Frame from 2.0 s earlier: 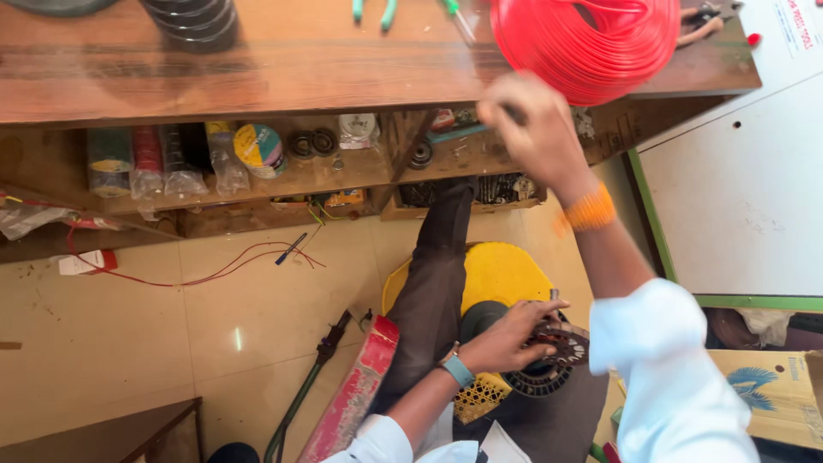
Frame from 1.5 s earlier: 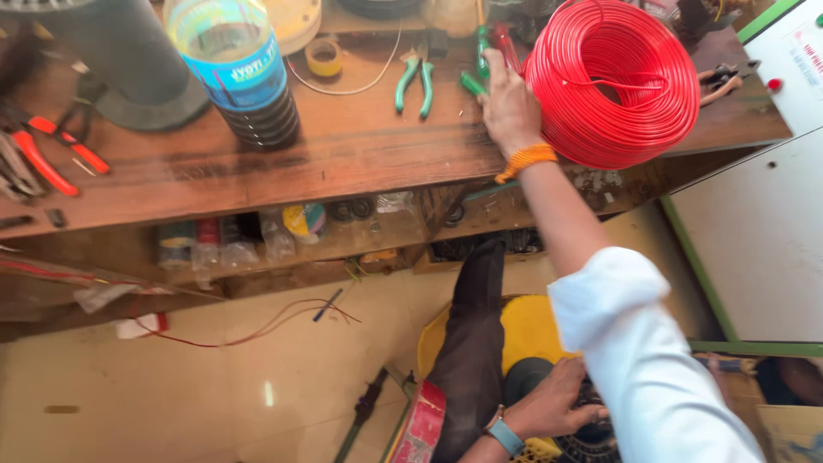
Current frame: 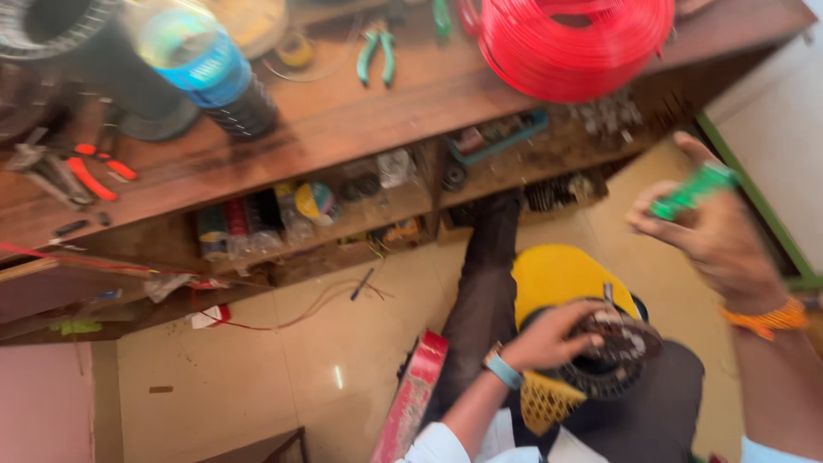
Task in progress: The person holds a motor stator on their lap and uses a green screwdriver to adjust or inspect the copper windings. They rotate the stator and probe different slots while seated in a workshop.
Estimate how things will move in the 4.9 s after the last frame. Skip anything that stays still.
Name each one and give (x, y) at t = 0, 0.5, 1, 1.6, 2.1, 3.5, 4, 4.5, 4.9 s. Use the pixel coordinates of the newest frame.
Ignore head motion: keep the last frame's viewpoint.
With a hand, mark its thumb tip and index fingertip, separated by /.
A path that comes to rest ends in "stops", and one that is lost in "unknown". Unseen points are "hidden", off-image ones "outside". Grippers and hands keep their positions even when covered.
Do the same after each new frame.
green-handled screwdriver: (688, 194) (790, 374) (684, 331) (663, 338) (688, 342) hidden hidden hidden hidden
left hand: (605, 342)/(611, 305) (606, 353)/(605, 322) (609, 348)/(607, 319) (616, 349)/(613, 325) (630, 353)/(622, 329) (620, 353)/(627, 308) (624, 358)/(620, 319) (618, 347)/(609, 319) (617, 345)/(606, 318)
right hand: (637, 221)/(675, 140) (751, 395)/(803, 359) (641, 331)/(684, 317) (636, 338)/(661, 339) (651, 341)/(667, 338) unknown

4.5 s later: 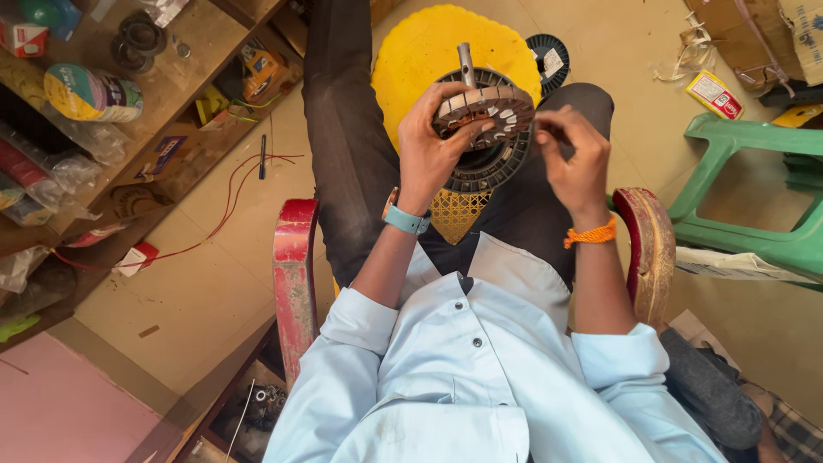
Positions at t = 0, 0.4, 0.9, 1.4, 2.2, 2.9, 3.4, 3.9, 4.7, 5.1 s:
left hand: (489, 123)/(470, 94) (487, 121)/(466, 94) (493, 120)/(466, 90) (491, 120)/(465, 89) (460, 70)/(438, 12) (473, 78)/(485, 47) (483, 116)/(460, 86) (486, 117)/(463, 87) (475, 109)/(437, 54) (468, 79)/(477, 46)
right hand: (531, 134)/(540, 116) (548, 145)/(545, 146) (517, 87)/(504, 71) (507, 58)/(492, 37) (496, 46)/(480, 27) (488, 186)/(482, 191) (574, 134)/(565, 135) (542, 13)/(528, 17) (456, 34)/(453, 28) (494, 46)/(498, 47)

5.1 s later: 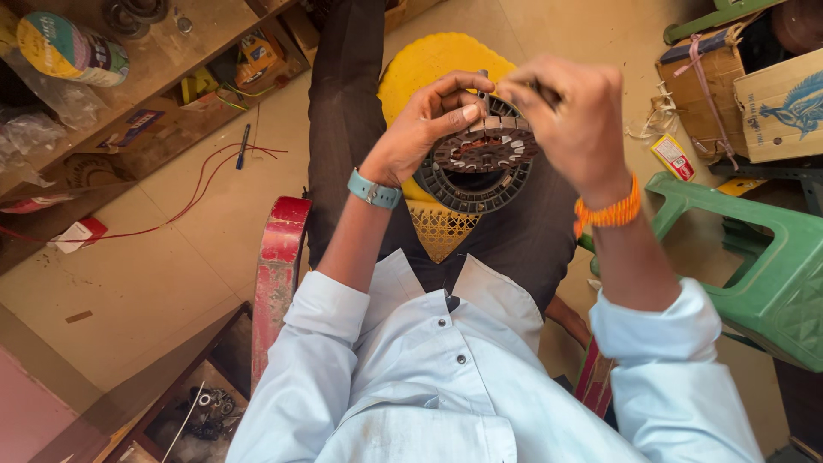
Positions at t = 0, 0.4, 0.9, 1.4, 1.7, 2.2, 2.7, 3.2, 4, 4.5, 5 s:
thin copper winding wire: (487, 113) (494, 146) (505, 170) (514, 190) hidden hidden hidden (484, 116) hidden hidden (483, 114)
left hand: (479, 112)/(490, 83) (478, 115)/(498, 93) (495, 161)/(496, 119) (485, 147)/(477, 110) (483, 148)/(473, 113) (486, 148)/(474, 115) (491, 148)/(475, 116) (471, 112)/(455, 46) (498, 155)/(494, 111) (491, 145)/(481, 108) (477, 121)/(451, 47)
right hand: (510, 87)/(513, 89) (509, 162)/(514, 161) (479, 209)/(479, 207) (526, 209)/(531, 206) (517, 216)/(504, 221) (540, 140)/(536, 145) (531, 78)/(520, 83) (473, 63)/(476, 57) (504, 196)/(506, 198) (531, 98)/(529, 95) (488, 72)/(488, 65)

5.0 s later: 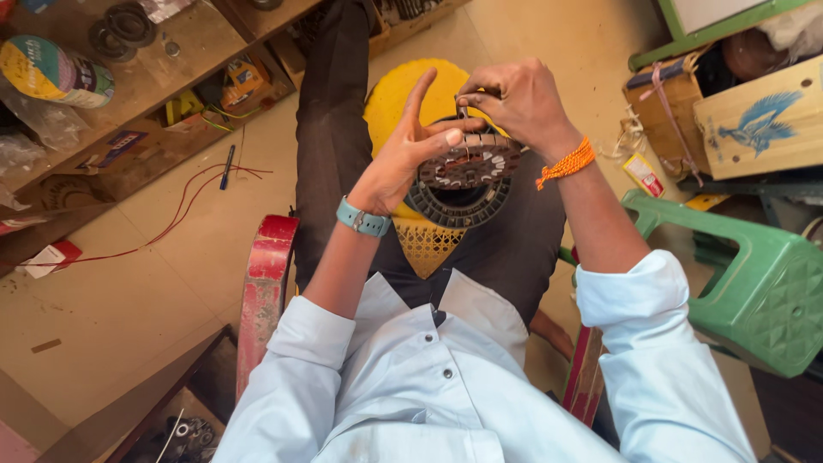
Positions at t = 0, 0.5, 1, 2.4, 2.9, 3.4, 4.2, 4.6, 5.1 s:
left hand: (458, 141)/(432, 73) (455, 137)/(472, 103) (473, 162)/(462, 127) (465, 154)/(467, 108) (470, 161)/(460, 128) (474, 161)/(444, 99) (450, 129)/(466, 106) (476, 174)/(471, 121) (467, 162)/(461, 128)
right hand: (468, 96)/(468, 89) (468, 178)/(473, 176) (520, 163)/(524, 160) (470, 196)/(473, 200) (509, 141)/(515, 139) (468, 100)/(474, 91) (472, 156)/(479, 154) (478, 207)/(478, 208) (532, 125)/(538, 126)

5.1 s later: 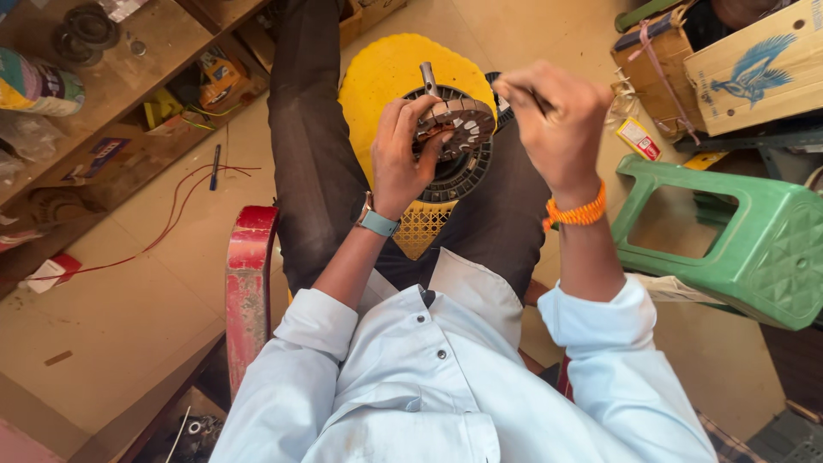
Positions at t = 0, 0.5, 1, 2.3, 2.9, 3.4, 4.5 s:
thin copper winding wire: hidden hidden (436, 92) hidden (456, 96) hidden hidden
left hand: (445, 134)/(434, 98) (454, 133)/(438, 98) (419, 96)/(393, 40) (463, 141)/(440, 108) (446, 133)/(433, 100) (452, 132)/(433, 102) (437, 138)/(435, 104)
right hand: (506, 87)/(512, 87) (477, 46)/(480, 46) (412, 49)/(423, 39) (495, 196)/(488, 189) (477, 79)/(481, 80) (445, 46)/(452, 43) (448, 154)/(453, 153)

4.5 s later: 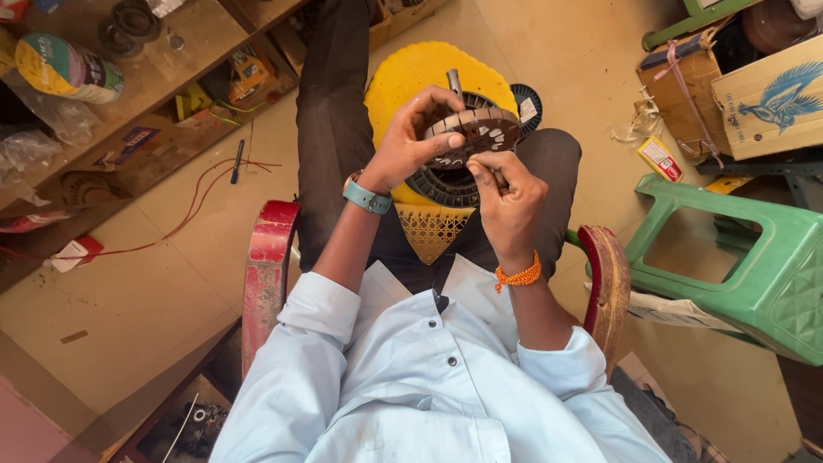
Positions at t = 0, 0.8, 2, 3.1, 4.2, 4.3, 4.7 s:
left hand: (461, 146)/(461, 112) (473, 140)/(461, 108) (453, 109)/(461, 92) (481, 136)/(461, 110) (452, 116)/(459, 102) (451, 115)/(459, 101) (475, 142)/(470, 107)
right hand: (472, 162)/(476, 161) (530, 104)/(534, 103) (476, 141)/(484, 139) (498, 80)/(501, 76) (481, 132)/(488, 128) (484, 140)/(491, 140) (488, 168)/(490, 170)

